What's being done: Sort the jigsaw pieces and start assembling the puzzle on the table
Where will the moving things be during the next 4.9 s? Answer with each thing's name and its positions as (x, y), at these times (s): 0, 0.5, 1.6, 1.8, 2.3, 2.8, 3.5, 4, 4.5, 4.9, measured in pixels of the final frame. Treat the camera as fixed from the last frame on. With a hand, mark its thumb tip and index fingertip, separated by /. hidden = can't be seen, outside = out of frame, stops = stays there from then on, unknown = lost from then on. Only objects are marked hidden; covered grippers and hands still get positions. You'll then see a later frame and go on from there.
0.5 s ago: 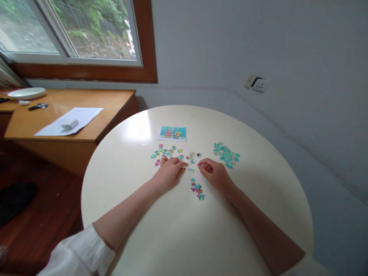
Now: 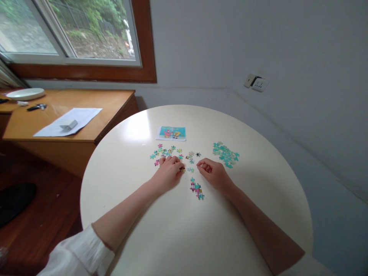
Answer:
yellow and black jigsaw piece: (182, 169) (183, 169) (189, 169) (192, 170) (198, 167) (205, 172) (213, 191) stops
left hand: (182, 171)/(184, 171) (184, 172)/(183, 169) (186, 170)/(189, 169) (190, 172)/(188, 168) (188, 170)/(186, 170) (193, 188)/(200, 192) (194, 193)/(201, 196) (194, 192)/(200, 194) (193, 190)/(197, 191) (193, 187)/(196, 190)
right hand: (199, 168)/(198, 168) (199, 168)/(197, 169) (198, 166)/(193, 165) (194, 169)/(190, 165) (198, 168)/(198, 167) (203, 171)/(204, 171) (212, 191)/(216, 191) (214, 192)/(218, 190) (212, 192)/(221, 185) (214, 192)/(222, 185)

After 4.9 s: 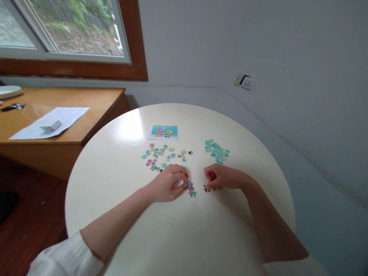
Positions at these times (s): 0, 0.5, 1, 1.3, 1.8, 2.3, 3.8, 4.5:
pale green jigsaw piece: (169, 158) (169, 158) (169, 158) (169, 158) (167, 160) (169, 161) (172, 164) (180, 168)
left hand: (185, 185)/(189, 188) (172, 161)/(173, 166) (162, 150)/(162, 156) (160, 154)/(164, 155) (162, 159)/(169, 159) (166, 163)/(172, 162) (165, 166)/(171, 165) (174, 170)/(179, 169)
right hand: (206, 189)/(214, 182) (205, 152)/(215, 156) (199, 157)/(202, 159) (198, 158)/(201, 159) (196, 161)/(191, 161) (196, 162)/(191, 162) stops

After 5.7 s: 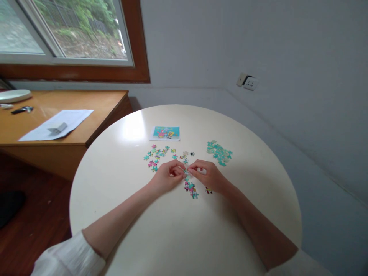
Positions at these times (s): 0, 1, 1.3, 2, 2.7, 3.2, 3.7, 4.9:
pale green jigsaw piece: (187, 172) (197, 200) (196, 203) stops
left hand: (188, 177)/(185, 172) (188, 186)/(189, 183) (189, 188)/(190, 185) (190, 190)/(191, 189) (190, 191)/(192, 192) (190, 191)/(192, 192) (190, 191)/(192, 192) (164, 154)/(167, 156)
right hand: (190, 170)/(188, 173) (197, 197)/(195, 197) (196, 202)/(194, 203) (197, 200)/(195, 199) (195, 200)/(199, 197) (194, 193)/(199, 193) (194, 197)/(200, 195) (203, 157)/(207, 161)

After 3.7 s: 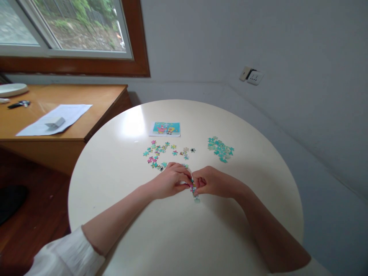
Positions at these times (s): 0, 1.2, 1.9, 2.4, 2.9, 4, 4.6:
teal jigsaw piece: (186, 156) (186, 156) (186, 156) (189, 159) (195, 163) (189, 173) (189, 176)
left hand: (191, 188)/(192, 188) (164, 150)/(167, 152) (165, 153)/(169, 156) (167, 155)/(170, 157) (168, 156)/(171, 159) (179, 166)/(179, 168) (186, 178)/(182, 176)
right hand: (194, 193)/(200, 191) (204, 153)/(209, 157) (199, 156)/(201, 159) (195, 160)/(190, 161) (196, 163)/(192, 161) (190, 172)/(190, 172) (190, 175)/(191, 177)

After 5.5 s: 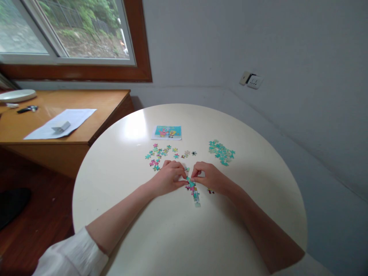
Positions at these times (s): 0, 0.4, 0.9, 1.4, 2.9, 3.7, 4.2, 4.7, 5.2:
teal patterned jigsaw piece: hidden hidden hidden hidden (161, 154) (161, 155) (163, 149) (165, 150) (168, 153)
left hand: (188, 183)/(185, 181) (187, 181)/(186, 180) (184, 177)/(187, 179) (177, 166)/(180, 168) (164, 157)/(164, 154) (163, 158)/(164, 157) (164, 149)/(163, 148) (166, 148)/(162, 155) (170, 150)/(168, 153)
right hand: (192, 179)/(195, 180) (191, 173)/(196, 173) (192, 172)/(197, 173) (194, 167)/(200, 169) stops

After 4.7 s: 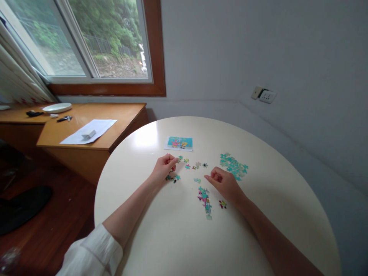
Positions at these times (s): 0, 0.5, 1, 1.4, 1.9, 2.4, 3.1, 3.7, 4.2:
teal patterned jigsaw piece: (178, 160) (180, 163) (183, 164) (183, 165) (186, 168) (199, 181) (204, 180) (206, 186) (206, 186)
left hand: (178, 158)/(175, 164) (182, 160)/(180, 163) (181, 165)/(183, 161) (184, 165)/(182, 163) (186, 167)/(183, 167) (202, 183)/(196, 181) (197, 181)/(194, 183) (192, 194)/(204, 198) (192, 194)/(205, 198)
right hand: (205, 176)/(213, 181) (206, 176)/(213, 181) (206, 176)/(214, 181) (206, 177)/(214, 181) (206, 176)/(214, 181) (202, 182)/(197, 180) (204, 178)/(201, 177) (204, 183)/(205, 183) (204, 183)/(204, 183)

